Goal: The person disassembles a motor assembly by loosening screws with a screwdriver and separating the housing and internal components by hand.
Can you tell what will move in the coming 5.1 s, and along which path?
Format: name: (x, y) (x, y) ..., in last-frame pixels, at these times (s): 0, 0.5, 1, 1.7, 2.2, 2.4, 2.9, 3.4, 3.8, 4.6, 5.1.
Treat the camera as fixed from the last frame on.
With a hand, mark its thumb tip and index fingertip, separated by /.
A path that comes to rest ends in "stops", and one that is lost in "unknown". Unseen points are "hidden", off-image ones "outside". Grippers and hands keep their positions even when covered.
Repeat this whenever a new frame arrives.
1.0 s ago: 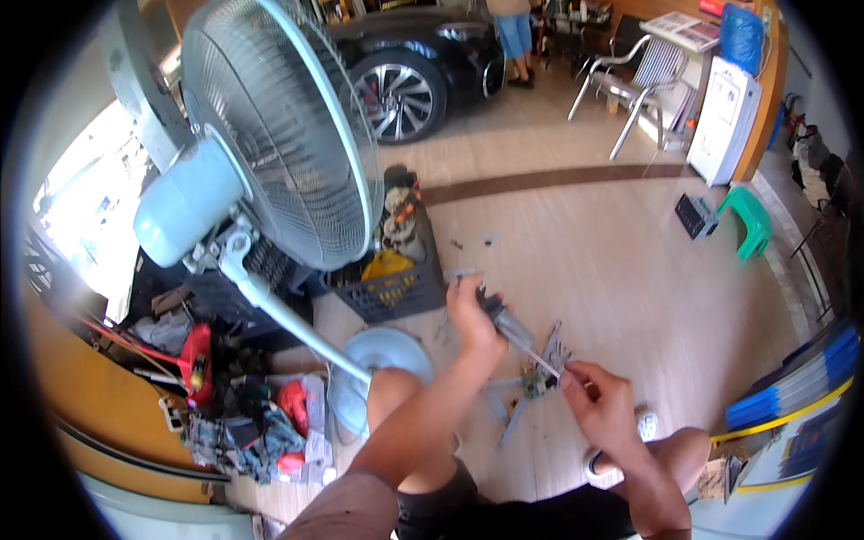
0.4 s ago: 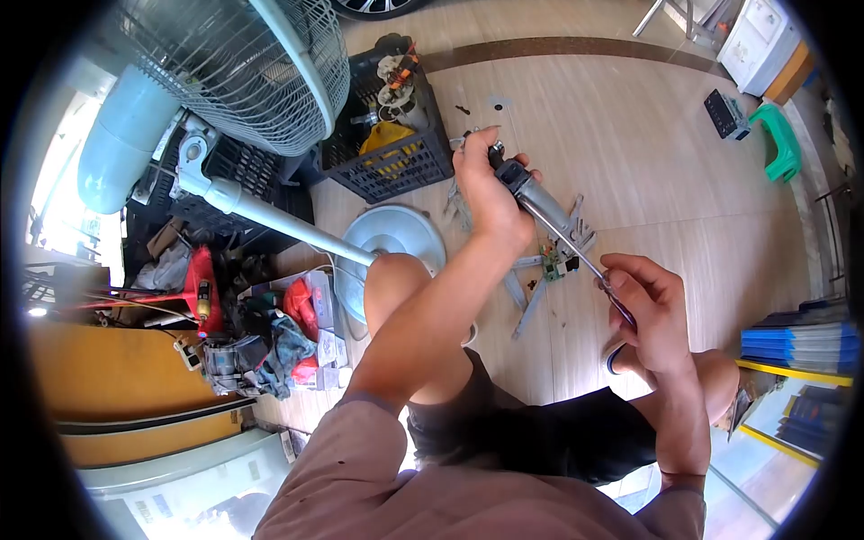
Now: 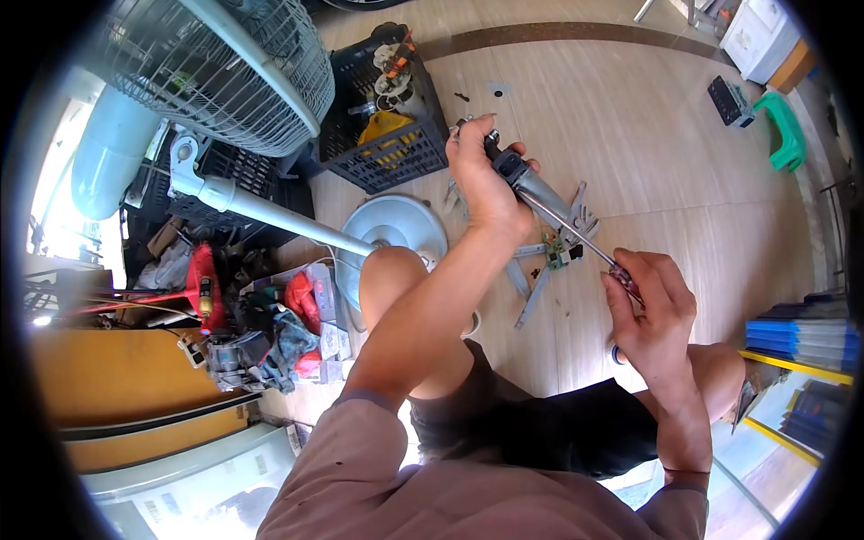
black and silver motor assembly: (516, 171) (522, 171) (520, 170) (541, 180) (557, 188) (563, 191) (569, 189) (565, 189) (569, 187) stops
red-handled screwdriver: (595, 251) (596, 251) (584, 257) (586, 258) (585, 253) (591, 255) (592, 247) (588, 242) (595, 242) (593, 225) (622, 207)
left hand: (484, 121)/(481, 131) (491, 116)/(496, 132) (488, 119)/(486, 129) (515, 125)/(511, 134) (539, 135)/(522, 142) (548, 140)/(529, 147) (546, 133)/(528, 141) (545, 135)/(519, 140) (549, 133)/(523, 139) (546, 135)/(523, 142) (555, 138)/(529, 147)
right hand: (612, 274)/(625, 249) (608, 273)/(616, 259) (595, 286)/(599, 272) (594, 275)/(599, 276) (593, 267)/(591, 270) (597, 268)/(600, 271) (593, 257)/(600, 266) (592, 254)/(593, 262) (592, 252)/(608, 254) (594, 235)/(604, 234) (598, 220)/(609, 214)

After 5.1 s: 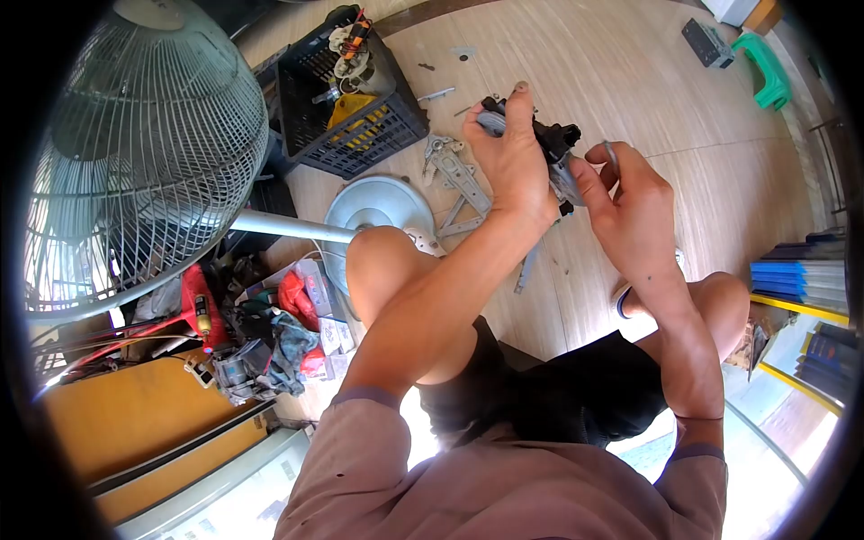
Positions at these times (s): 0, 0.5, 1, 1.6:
red-handled screwdriver: (609, 154) (589, 186) (599, 178) (582, 199)
right hand: (583, 171)/(595, 163) (564, 177)/(570, 168) (568, 178)/(575, 166) (566, 185)/(568, 171)

